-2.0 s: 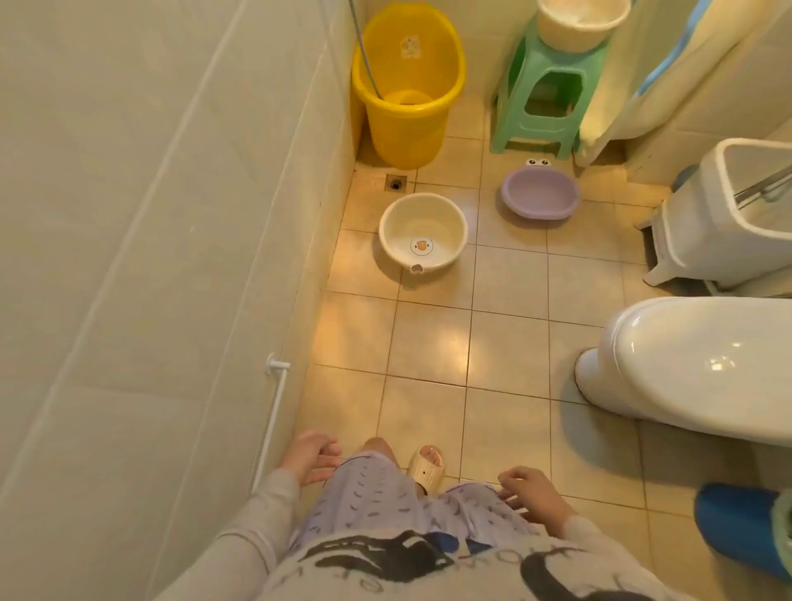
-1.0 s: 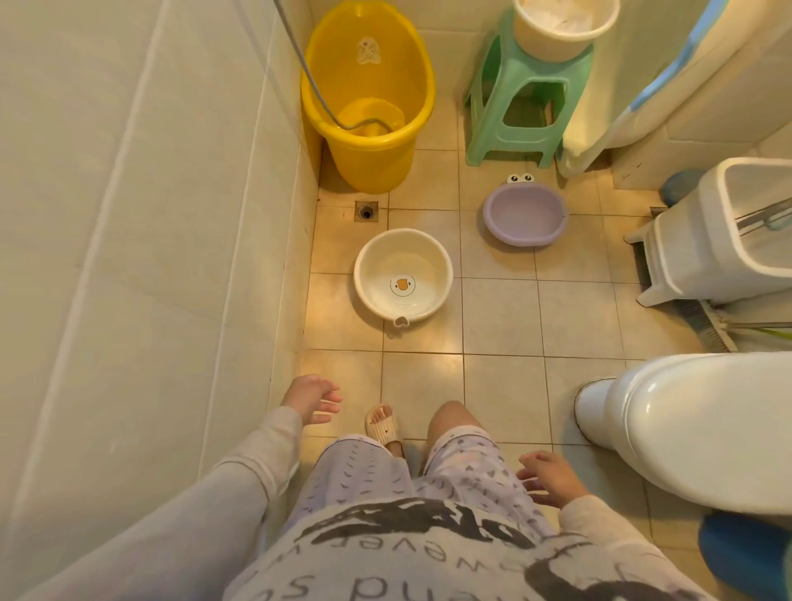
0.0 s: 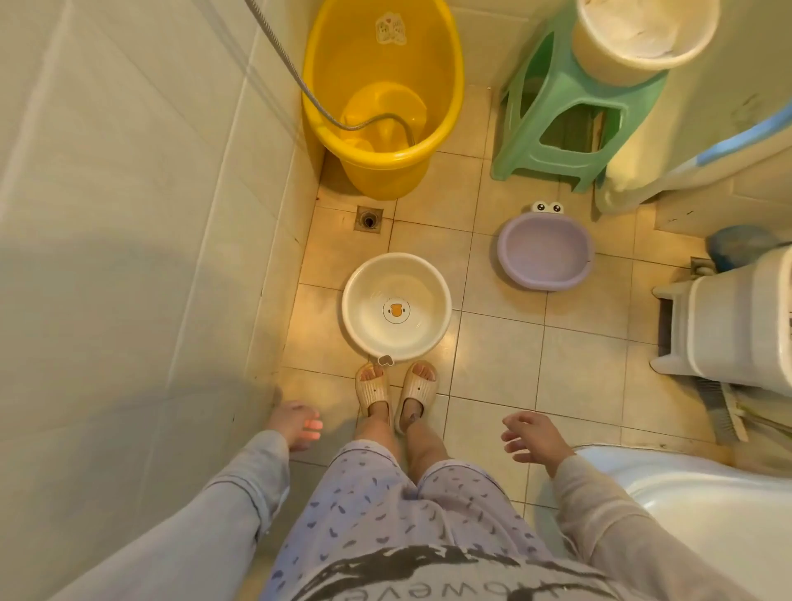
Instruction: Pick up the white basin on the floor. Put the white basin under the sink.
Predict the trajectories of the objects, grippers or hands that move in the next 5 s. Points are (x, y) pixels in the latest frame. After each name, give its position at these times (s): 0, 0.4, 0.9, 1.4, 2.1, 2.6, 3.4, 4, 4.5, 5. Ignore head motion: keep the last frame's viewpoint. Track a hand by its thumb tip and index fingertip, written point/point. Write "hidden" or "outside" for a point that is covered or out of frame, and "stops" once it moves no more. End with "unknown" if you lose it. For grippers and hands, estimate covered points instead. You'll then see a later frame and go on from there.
white basin with duck print: (396, 307) (396, 307) (396, 307) (402, 310) (434, 316) (471, 309) (484, 512) outside outside outside
left hand: (313, 412)/(317, 415) (332, 342)/(336, 344) (353, 322)/(342, 322) (349, 328)/(346, 325) (331, 322)/(328, 316) (366, 276)/(367, 266) (512, 392)/(514, 392) outside outside outside
right hand: (509, 422)/(503, 426) (481, 360)/(476, 364) (445, 328)/(458, 326) (449, 332)/(453, 327) (524, 360)/(525, 348) (563, 374)/(568, 355) outside outside outside outside

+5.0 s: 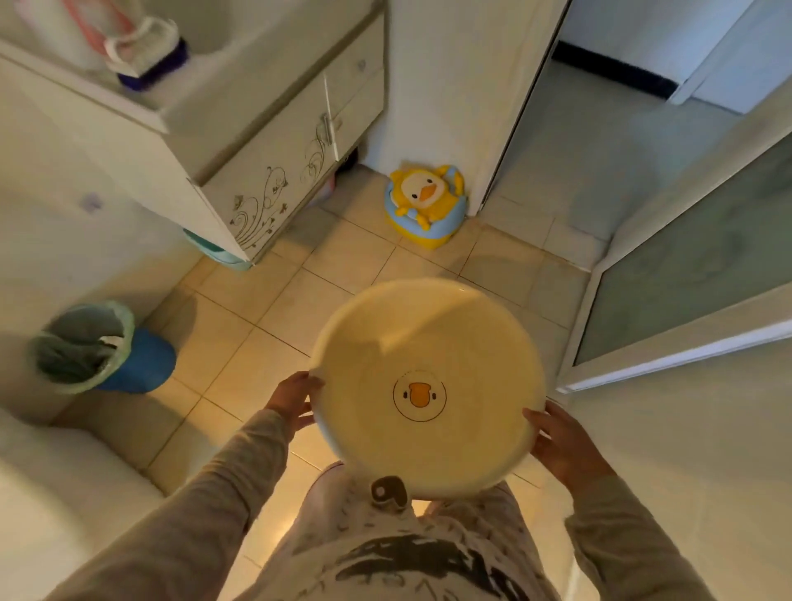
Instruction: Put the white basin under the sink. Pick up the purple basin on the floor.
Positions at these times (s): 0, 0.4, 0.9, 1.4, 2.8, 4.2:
white basin with duck print: (427, 388) (444, 311) (449, 253) (408, 229) (317, 251) (307, 255)
left hand: (324, 383)/(326, 374) (361, 297)/(360, 293) (396, 276)/(397, 270) (362, 243)/(359, 255) (311, 278)/(310, 273) (385, 270)/(388, 260)
right hand: (522, 413)/(518, 397) (534, 312)/(530, 305) (520, 202)/(511, 199) (459, 169)/(451, 170) (347, 223)/(342, 220) (464, 169)/(466, 172)

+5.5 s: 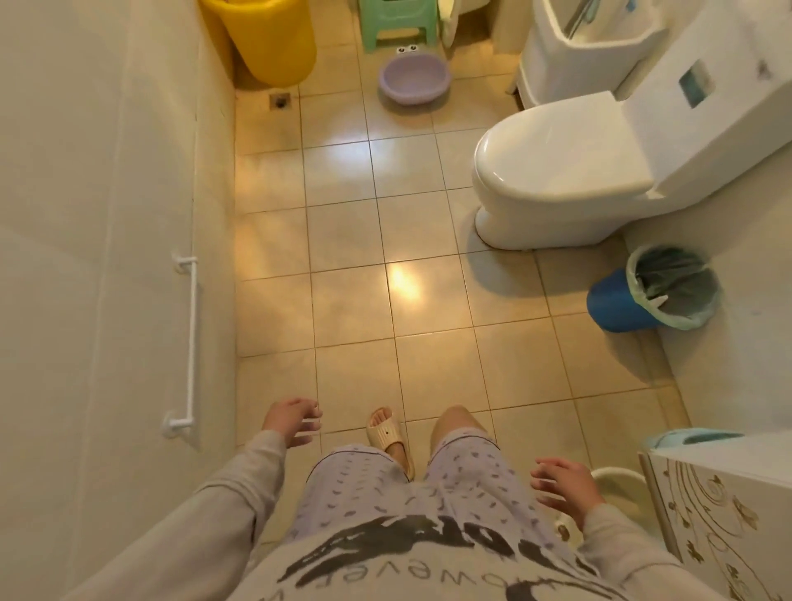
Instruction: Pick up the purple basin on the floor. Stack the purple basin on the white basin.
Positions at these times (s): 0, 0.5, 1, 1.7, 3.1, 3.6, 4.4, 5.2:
purple basin with cartoon eyes: (415, 78) (415, 78) (415, 78) (415, 78) (415, 78) (415, 83) outside outside
left hand: (312, 407)/(318, 407) (323, 307)/(330, 312) (326, 211)/(330, 217) (323, 19)/(326, 16) (385, 54)/(387, 54) (387, 92)/(383, 98) outside outside
right hand: (542, 474)/(535, 467) (511, 281)/(504, 280) (494, 146)/(490, 149) (482, 61)/(481, 64) (460, 55)/(458, 57) (440, 89)/(443, 91) outside outside

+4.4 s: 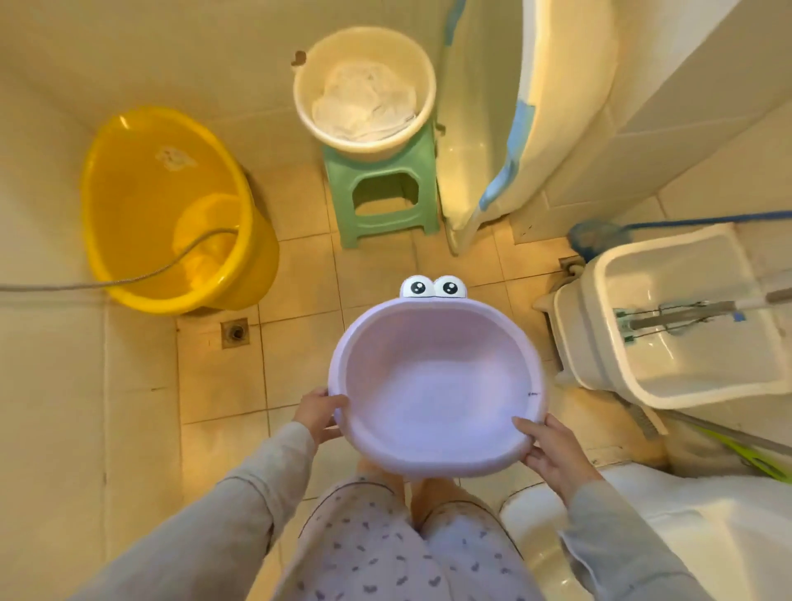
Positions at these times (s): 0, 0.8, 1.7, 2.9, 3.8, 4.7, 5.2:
purple basin with cartoon eyes: (437, 385) (471, 391) outside outside outside outside outside
left hand: (348, 404)/(350, 391) (372, 341)/(380, 335) outside outside outside outside outside
right hand: (510, 425)/(513, 414) (528, 478)/(537, 467) outside outside outside outside outside

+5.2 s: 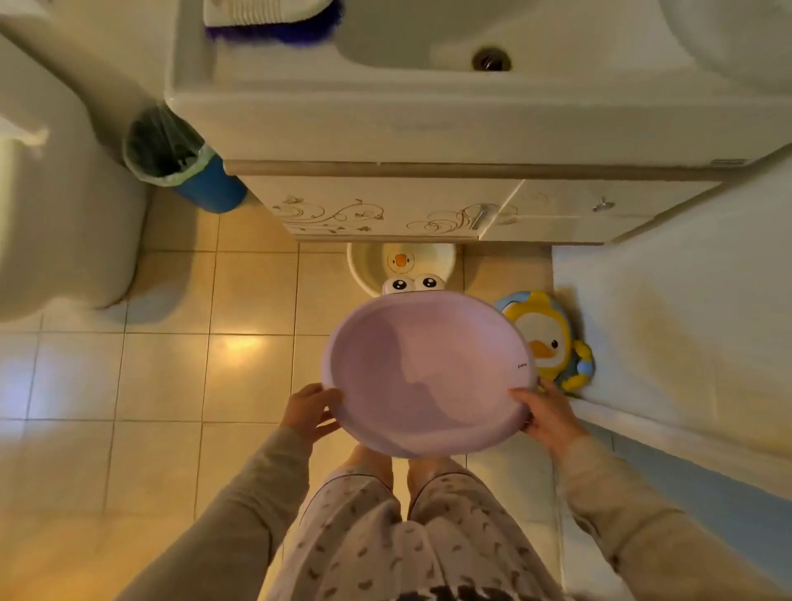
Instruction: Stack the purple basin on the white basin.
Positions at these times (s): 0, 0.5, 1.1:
purple basin with cartoon eyes: (428, 373) (408, 337) (405, 245)
left hand: (344, 396)/(343, 390) (356, 348)/(356, 350) (364, 266)/(352, 263)
right hand: (505, 390)/(516, 372) (460, 341)/(469, 337) (441, 261)/(456, 254)

